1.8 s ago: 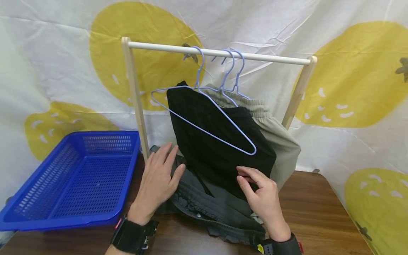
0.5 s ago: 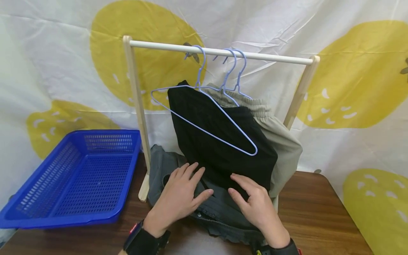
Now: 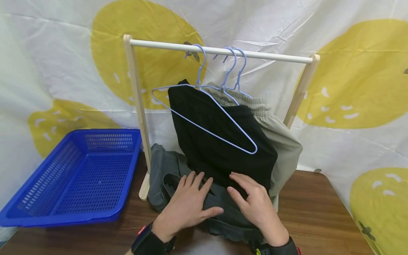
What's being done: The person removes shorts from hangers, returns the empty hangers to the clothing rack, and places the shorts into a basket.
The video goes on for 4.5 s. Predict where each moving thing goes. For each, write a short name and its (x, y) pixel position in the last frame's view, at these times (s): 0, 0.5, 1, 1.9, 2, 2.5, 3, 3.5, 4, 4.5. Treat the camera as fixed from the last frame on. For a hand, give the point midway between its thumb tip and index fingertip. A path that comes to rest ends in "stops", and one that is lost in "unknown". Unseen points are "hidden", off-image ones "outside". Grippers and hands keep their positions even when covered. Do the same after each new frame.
dark gray shorts: (209, 203) (210, 206) (207, 206) (198, 198) (198, 198) (185, 192) (185, 196) (182, 196) (179, 192) (174, 186)
left hand: (213, 188) (214, 198) (212, 204) (202, 205) (200, 206) (191, 205) (182, 199) (180, 186) (178, 183) (177, 182)
right hand: (225, 177) (225, 177) (225, 178) (225, 179) (225, 178) (223, 179) (214, 183) (211, 185) stops

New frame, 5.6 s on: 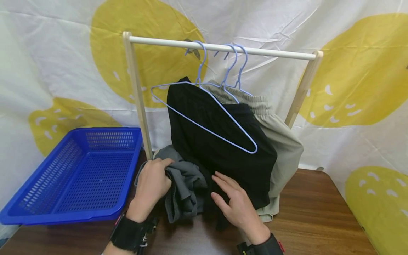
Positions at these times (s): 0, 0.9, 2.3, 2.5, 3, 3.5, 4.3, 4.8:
dark gray shorts: (177, 183) (176, 172) (136, 151) (128, 146) (112, 139) (107, 134) (100, 137) (102, 148)
left hand: (169, 164) (157, 148) (113, 129) (103, 124) (83, 117) (80, 110) (81, 117) (88, 127)

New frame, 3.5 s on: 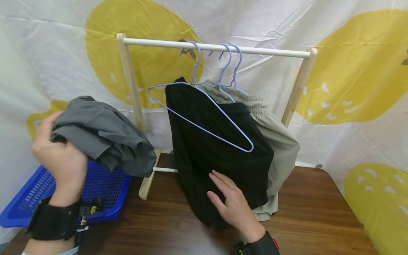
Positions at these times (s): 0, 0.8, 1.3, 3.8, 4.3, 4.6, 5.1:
dark gray shorts: (103, 136) (97, 139) (99, 150) (106, 165) (97, 177) stops
left hand: (76, 112) (78, 119) (85, 129) (129, 175) (161, 159) (173, 155) (184, 153)

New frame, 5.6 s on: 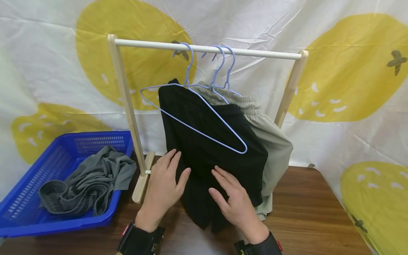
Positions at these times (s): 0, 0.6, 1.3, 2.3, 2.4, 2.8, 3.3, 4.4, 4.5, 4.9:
light blue wire hanger: (212, 87) (212, 87) (212, 87) (212, 87) (212, 87) (212, 87) (213, 88) (212, 87) (213, 86) (218, 79)
left hand: (183, 158) (192, 163) (197, 166) (195, 162) stops
right hand: (208, 176) (216, 173) (234, 166) (257, 140) (256, 137) (248, 133) (240, 136) (242, 132) (243, 131) (247, 128)

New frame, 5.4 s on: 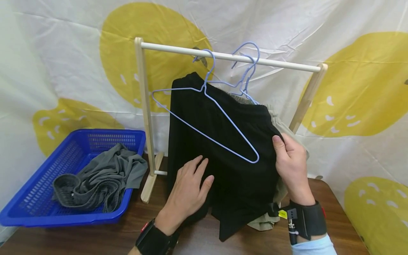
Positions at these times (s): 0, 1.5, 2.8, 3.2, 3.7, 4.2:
black shorts: (224, 155) (219, 168) (221, 177) (221, 180) (220, 182) (220, 185)
light blue wire hanger: (240, 86) (244, 115) (238, 129) (236, 132) (231, 137) (226, 143)
right hand: (267, 143) (264, 165) (262, 172) (261, 172) (260, 176) (258, 178)

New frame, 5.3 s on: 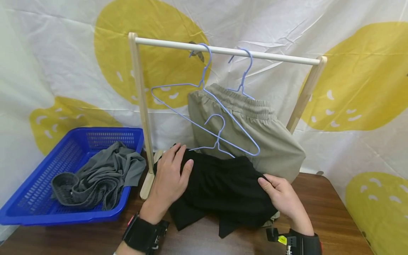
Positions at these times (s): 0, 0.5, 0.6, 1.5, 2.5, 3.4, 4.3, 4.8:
light blue wire hanger: (216, 148) (212, 153) (211, 155) (205, 162) (212, 157) (222, 148) (224, 147) (227, 147)
left hand: (187, 151) (184, 150) (183, 150) (179, 150) (175, 149) (166, 148) (158, 145) (155, 149)
right hand: (252, 180) (248, 181) (247, 183) (251, 187) (255, 180) (263, 176) (260, 176) (260, 176)

